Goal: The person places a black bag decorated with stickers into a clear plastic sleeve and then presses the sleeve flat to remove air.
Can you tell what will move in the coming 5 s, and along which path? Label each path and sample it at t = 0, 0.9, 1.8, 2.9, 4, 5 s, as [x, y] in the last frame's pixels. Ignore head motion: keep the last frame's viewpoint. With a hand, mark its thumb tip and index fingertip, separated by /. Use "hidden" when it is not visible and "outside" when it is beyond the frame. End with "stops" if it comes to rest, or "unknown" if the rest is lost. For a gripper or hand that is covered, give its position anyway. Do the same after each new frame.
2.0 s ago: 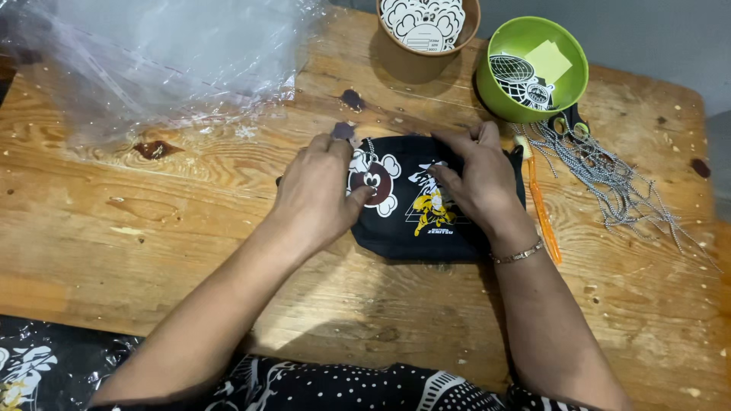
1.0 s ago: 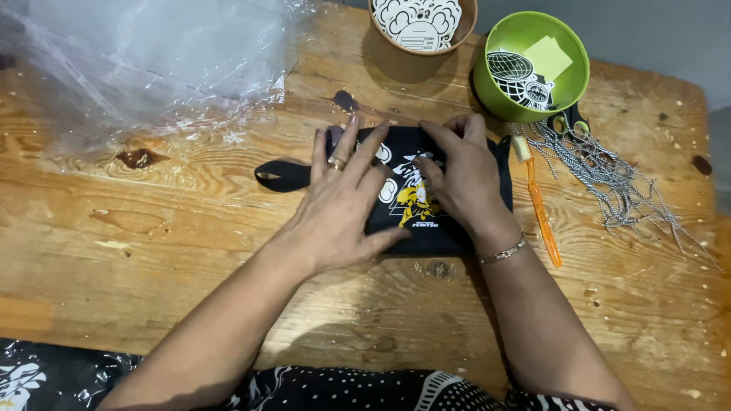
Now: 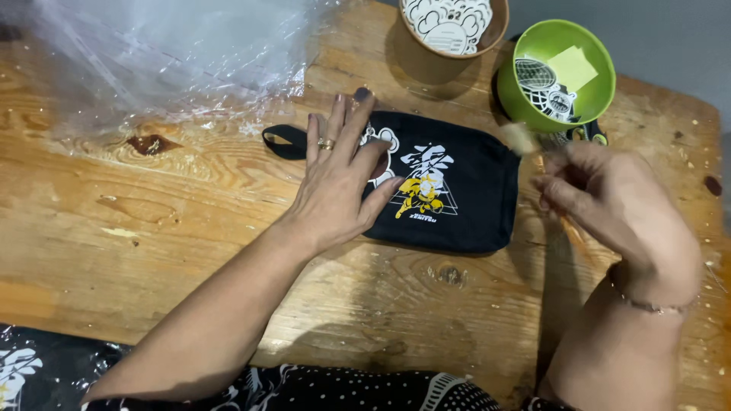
orange toothbrush: [553, 194] [529, 168] [478, 157] [436, 226] [474, 224] [517, 176]
left hand: [401, 181]/[389, 155] [401, 196]/[398, 139] [404, 201]/[401, 145] [400, 180]/[403, 145] [398, 198]/[394, 137] [395, 197]/[392, 137]
right hand: [540, 185]/[541, 196] [532, 163]/[531, 161] [494, 172]/[469, 156] [438, 229]/[423, 225] [475, 226]/[458, 223] [525, 182]/[516, 181]

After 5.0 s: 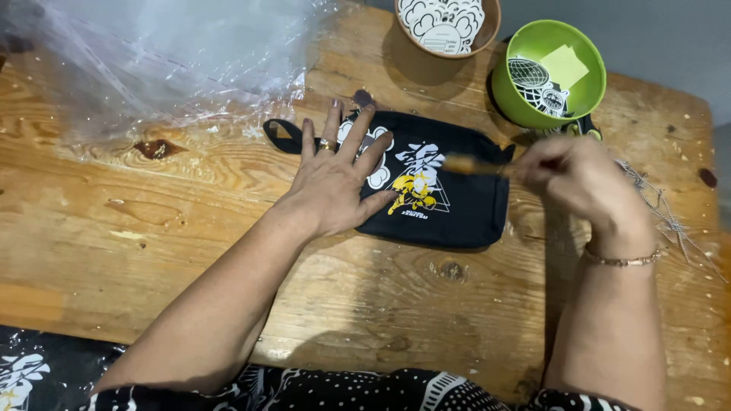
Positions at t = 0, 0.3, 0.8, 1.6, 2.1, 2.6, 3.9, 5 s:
black printed pouch with skull tag: [418, 179] [415, 179] [405, 178] [403, 177] [405, 175] [408, 176] [412, 179] [413, 179]
orange toothbrush: [514, 170] [527, 178] [525, 192] [511, 214] [456, 170] [435, 166] [510, 167] [513, 174]
left hand: [395, 194]/[390, 136] [398, 206]/[389, 134] [385, 208]/[379, 132] [384, 208]/[374, 131] [387, 206]/[373, 132] [391, 207]/[375, 133] [397, 210]/[379, 138] [397, 209]/[383, 137]
right hand: [521, 176]/[513, 175] [541, 188]/[529, 180] [538, 194]/[524, 192] [526, 212]/[504, 208] [457, 169]/[455, 167] [445, 179]/[436, 170] [510, 176]/[503, 172] [514, 176]/[507, 183]

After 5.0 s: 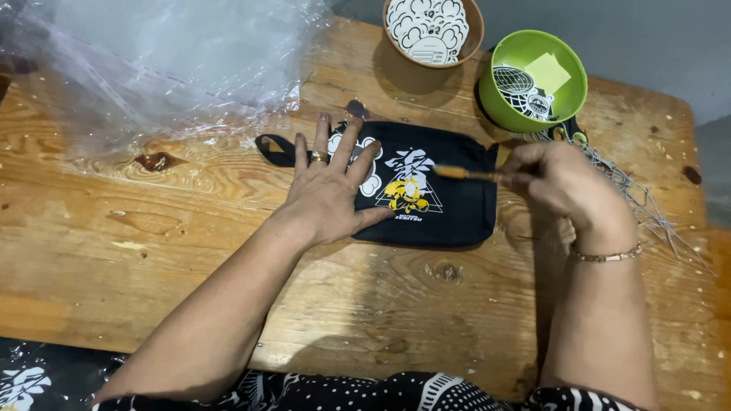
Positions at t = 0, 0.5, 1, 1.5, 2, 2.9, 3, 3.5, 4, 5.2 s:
orange toothbrush: [503, 177] [475, 163] [440, 226] [467, 221] [476, 221] [450, 159] [490, 163] [497, 222] [441, 215] [440, 163]
left hand: [392, 214]/[377, 145] [387, 187]/[377, 145] [385, 181]/[378, 144] [383, 178]/[380, 146] [392, 211]/[378, 146] [391, 220]/[377, 144] [392, 220]/[377, 146] [392, 219]/[377, 145] [386, 181]/[378, 146] [392, 216]/[374, 146]
right hand: [504, 179]/[497, 186] [481, 166]/[471, 157] [442, 226]/[434, 225] [475, 220]/[473, 225] [486, 220]/[481, 222] [450, 160]/[446, 154] [501, 164]/[489, 163] [502, 221]/[496, 227] [435, 216]/[435, 214] [443, 167]/[442, 163]

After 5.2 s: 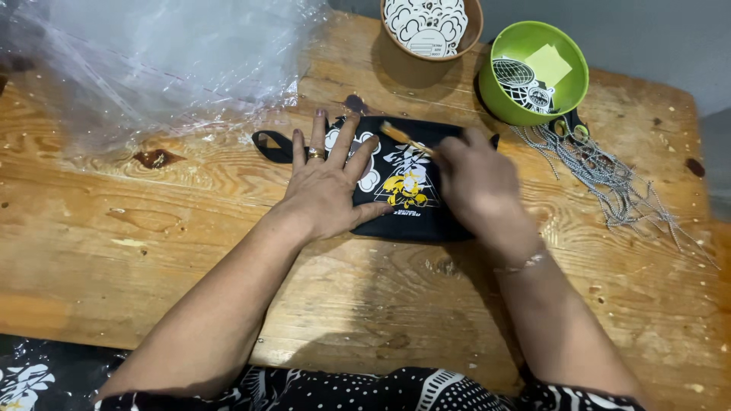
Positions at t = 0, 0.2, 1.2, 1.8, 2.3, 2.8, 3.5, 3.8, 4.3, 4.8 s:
orange toothbrush: [439, 158] [510, 163] [468, 169] [417, 219] [539, 157] [483, 152] [518, 162] [432, 164] [479, 159] [530, 161]
left hand: [391, 211]/[373, 141] [392, 207]/[374, 140] [387, 183]/[375, 141] [388, 183]/[376, 141] [393, 211]/[376, 139] stops
right hand: [442, 161]/[441, 158] [516, 166]/[515, 159] [461, 171]/[459, 171] [397, 216]/[396, 215] [548, 160]/[544, 161] [489, 159]/[485, 158] [529, 162]/[516, 151] [434, 169]/[429, 154] [485, 167]/[468, 143] [526, 164]/[512, 149]

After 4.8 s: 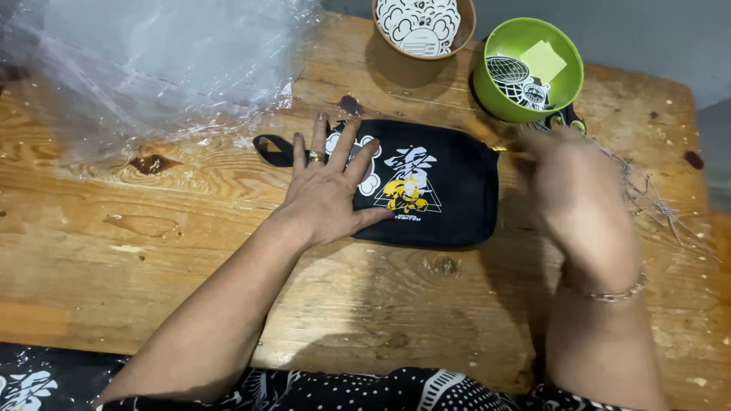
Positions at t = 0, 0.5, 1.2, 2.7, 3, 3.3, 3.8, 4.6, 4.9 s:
black printed pouch with skull tag: [407, 184] [407, 183] [409, 185] [408, 185] [408, 185] [407, 184] [414, 188] [434, 223] [442, 214]
orange toothbrush: [525, 158] [450, 202] [487, 219] [446, 175] [516, 157] [488, 180] [559, 184] [489, 180] [489, 180]
left hand: [391, 214]/[375, 143] [386, 184]/[376, 143] [390, 195]/[377, 143] [393, 217]/[376, 143] [395, 216]/[377, 142] [395, 218]/[377, 144] [401, 223]/[384, 149] [406, 216]/[391, 156] [394, 187]/[383, 154]
right hand: [521, 160]/[507, 146] [452, 204]/[438, 197] [504, 216]/[489, 218] [444, 175]/[442, 174] [521, 170]/[509, 164] [507, 192]/[500, 192] [565, 187]/[559, 180] [447, 172]/[442, 154] [472, 161]/[471, 158]

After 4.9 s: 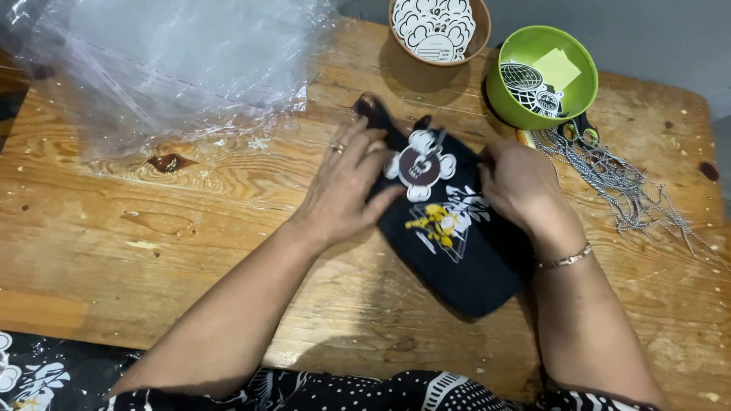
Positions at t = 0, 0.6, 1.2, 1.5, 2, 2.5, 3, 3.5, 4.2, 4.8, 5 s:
black printed pouch with skull tag: [450, 219] [441, 209] stops
clear plastic sleeve: [203, 58] [203, 58] [203, 58] [203, 58] [203, 58] [205, 70] [211, 67] [190, 60] [261, 109] [322, 152] [298, 176]
left hand: [404, 191]/[393, 158] [286, 117]/[261, 96] [282, 103]/[274, 107] [296, 108]/[287, 111] [258, 89]/[262, 77] [249, 83]/[240, 65] [266, 87]/[257, 66] [304, 80]/[276, 58] [310, 56]/[277, 29] [373, 214]/[357, 109] [381, 250]/[355, 159]
right hand: [482, 167]/[480, 164] [477, 175]/[483, 163] [475, 164]/[490, 139] [434, 164]/[439, 147] [273, 92]/[261, 55] [285, 88]/[283, 85] [257, 42]/[266, 61] [256, 33]/[256, 34] unknown

